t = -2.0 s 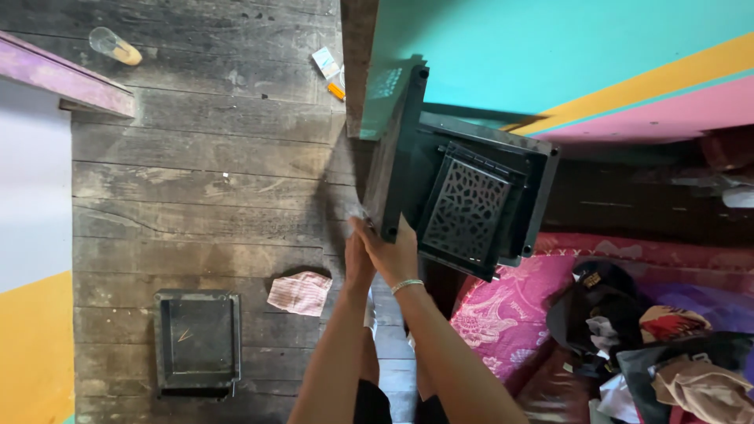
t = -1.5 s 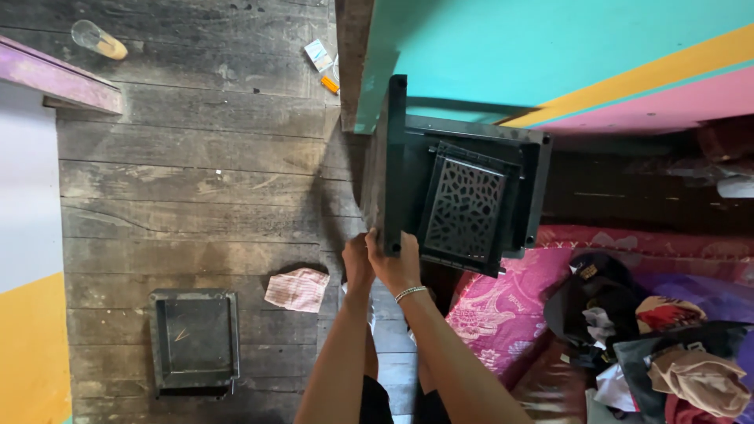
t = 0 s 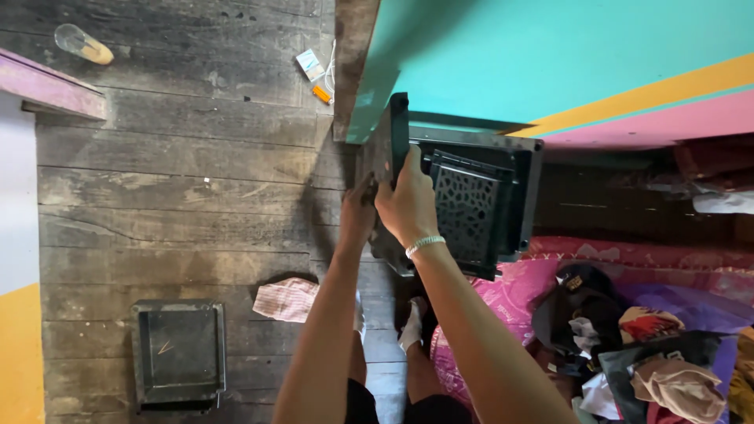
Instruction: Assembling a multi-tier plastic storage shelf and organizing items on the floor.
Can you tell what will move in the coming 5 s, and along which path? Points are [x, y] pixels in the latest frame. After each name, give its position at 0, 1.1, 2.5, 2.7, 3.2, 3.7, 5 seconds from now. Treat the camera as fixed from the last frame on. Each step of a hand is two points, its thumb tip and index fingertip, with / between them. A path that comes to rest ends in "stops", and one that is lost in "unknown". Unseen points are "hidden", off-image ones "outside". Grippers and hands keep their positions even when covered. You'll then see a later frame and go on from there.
black lattice side panel: [386, 177] [441, 195] [422, 223] [351, 267] [230, 385] [206, 368] [186, 284]
left hand: [366, 193]/[369, 172] [393, 183]/[387, 172] [384, 246]/[368, 236] [321, 293]/[313, 285] [213, 421]/[215, 411] [200, 397]/[202, 395] [210, 294]/[186, 293]
right hand: [381, 173]/[401, 154] [461, 190]/[474, 168] [461, 228]/[475, 206] [388, 263]/[400, 236] [256, 368]/[249, 339] [229, 354]/[209, 336] [214, 272]/[205, 254]

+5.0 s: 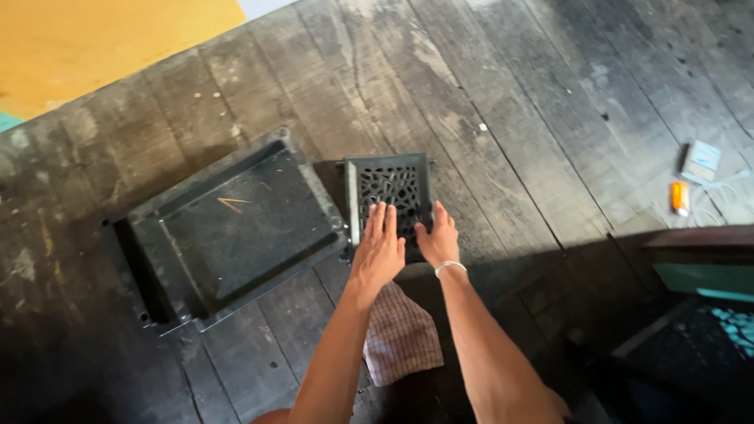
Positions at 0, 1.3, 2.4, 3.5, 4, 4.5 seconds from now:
black lattice side panel: [389, 200] [400, 176] stops

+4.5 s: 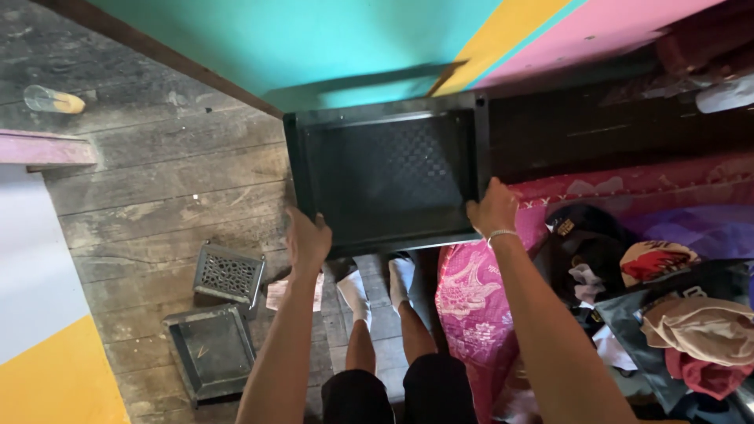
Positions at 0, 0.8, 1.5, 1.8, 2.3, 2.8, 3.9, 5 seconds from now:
black plastic shelf tray: [386, 174] [389, 174] [363, 158] [358, 163] [367, 169] [369, 170] [256, 352] [254, 406]
left hand: [319, 216]/[292, 209] [359, 197]/[331, 182] [479, 186]/[451, 178] [485, 178]/[448, 169] [483, 197]/[446, 182] [359, 200]/[321, 192] outside outside
right hand: [471, 203]/[487, 190] [470, 211]/[484, 193] [468, 187]/[448, 186] [439, 188]/[430, 193] [488, 173]/[464, 184] [450, 196]/[468, 165] [304, 315]/[294, 289] [253, 371]/[235, 365]

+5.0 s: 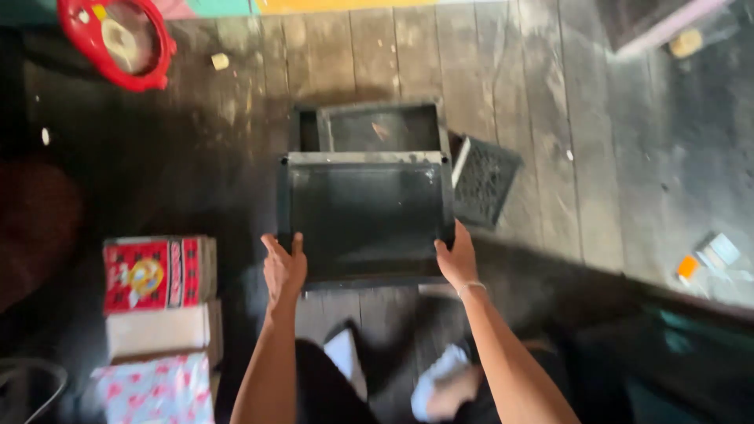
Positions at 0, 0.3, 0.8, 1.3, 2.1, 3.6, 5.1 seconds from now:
black plastic shelf tray: [366, 219] [372, 175] [364, 164] [372, 160] stops
black plastic shelf base with tray: outside outside outside outside outside [695, 409] [717, 414]
left hand: [299, 233]/[276, 236] [317, 195]/[298, 196] [324, 182]/[296, 180] [416, 207]/[409, 180] [544, 319]/[559, 297] [647, 415]/[662, 406] outside
right hand: [439, 239]/[451, 213] [432, 193]/[447, 175] [426, 210]/[442, 188] [440, 218]/[455, 195] [564, 346]/[592, 341] outside outside

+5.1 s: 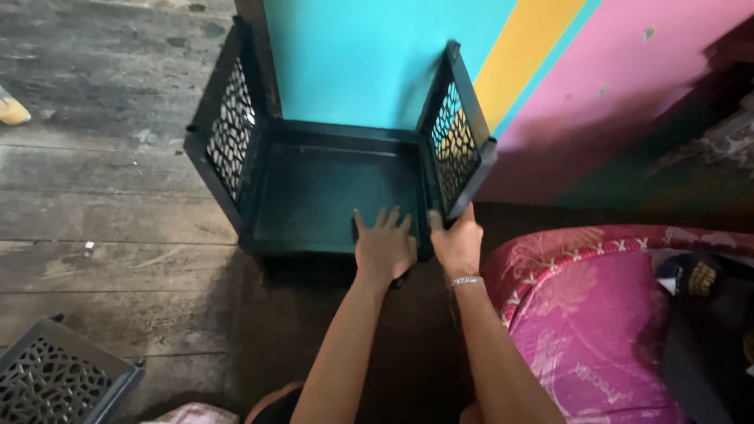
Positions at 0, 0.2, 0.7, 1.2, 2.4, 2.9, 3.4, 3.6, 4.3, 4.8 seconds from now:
black lattice side panel: [456, 135] [456, 135] [473, 134] [462, 138] [434, 200] [439, 110] [361, 139] [292, 162] outside outside
black plastic shelf base with tray: [339, 191] [339, 190] [352, 193] [349, 194] [313, 217] [309, 220] [316, 241] stops
left hand: [410, 240]/[405, 215] [410, 239]/[405, 216] [419, 247]/[415, 220] [416, 221]/[410, 192] [395, 226]/[418, 187] [391, 233]/[398, 189] [219, 161]/[288, 152] [126, 204]/[190, 174] outside outside/[4, 397]
right hand: [434, 210]/[451, 201] [434, 193]/[452, 188] [463, 191]/[471, 180] [456, 204]/[467, 185] [459, 189]/[438, 183] [480, 175]/[459, 162] [432, 176]/[423, 162] [384, 184]/[389, 162] [82, 352]/[88, 326] [58, 400]/[56, 370]

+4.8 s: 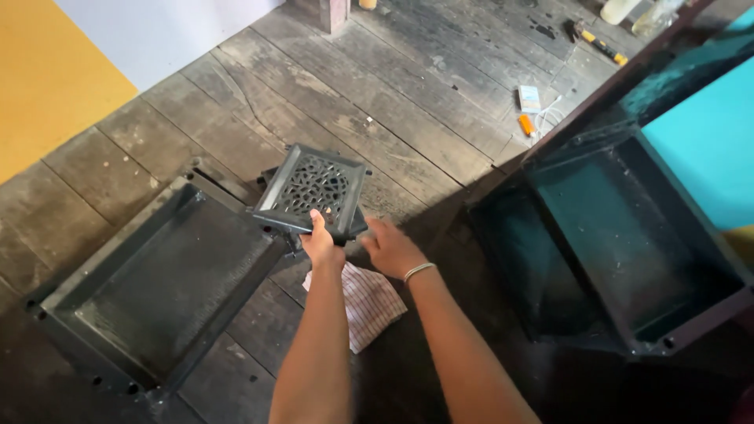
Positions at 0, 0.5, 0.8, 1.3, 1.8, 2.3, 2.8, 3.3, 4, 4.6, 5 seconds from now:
black lattice side panel: [313, 192] [321, 209] [331, 214] [351, 200] stops
black lattice side panel: [648, 82] [648, 82] [648, 82] [648, 82] [634, 97] [638, 100] [641, 114] [637, 139] [609, 149] [606, 133] [593, 129]
black plastic shelf base with tray: [636, 236] [636, 236] [636, 236] [646, 237] [666, 231] [692, 232] [703, 243] [743, 254] stops
left hand: [314, 212]/[312, 210] [315, 231]/[300, 238] [311, 232]/[282, 247] [525, 157]/[515, 140] [570, 157]/[556, 154] [579, 158]/[560, 153] [590, 186]/[578, 173] [626, 237]/[611, 190] [600, 231]/[608, 186] [595, 200]/[590, 194] [583, 201]/[574, 197]
right hand: [365, 238]/[369, 216] [401, 237]/[401, 218] [435, 224]/[430, 209] [537, 206]/[558, 183] [549, 220]/[562, 204] [558, 224]/[568, 210] [596, 200]/[606, 186] [634, 159]/[644, 140] [594, 149]/[601, 136] [613, 131]/[614, 128] [612, 114]/[615, 121]

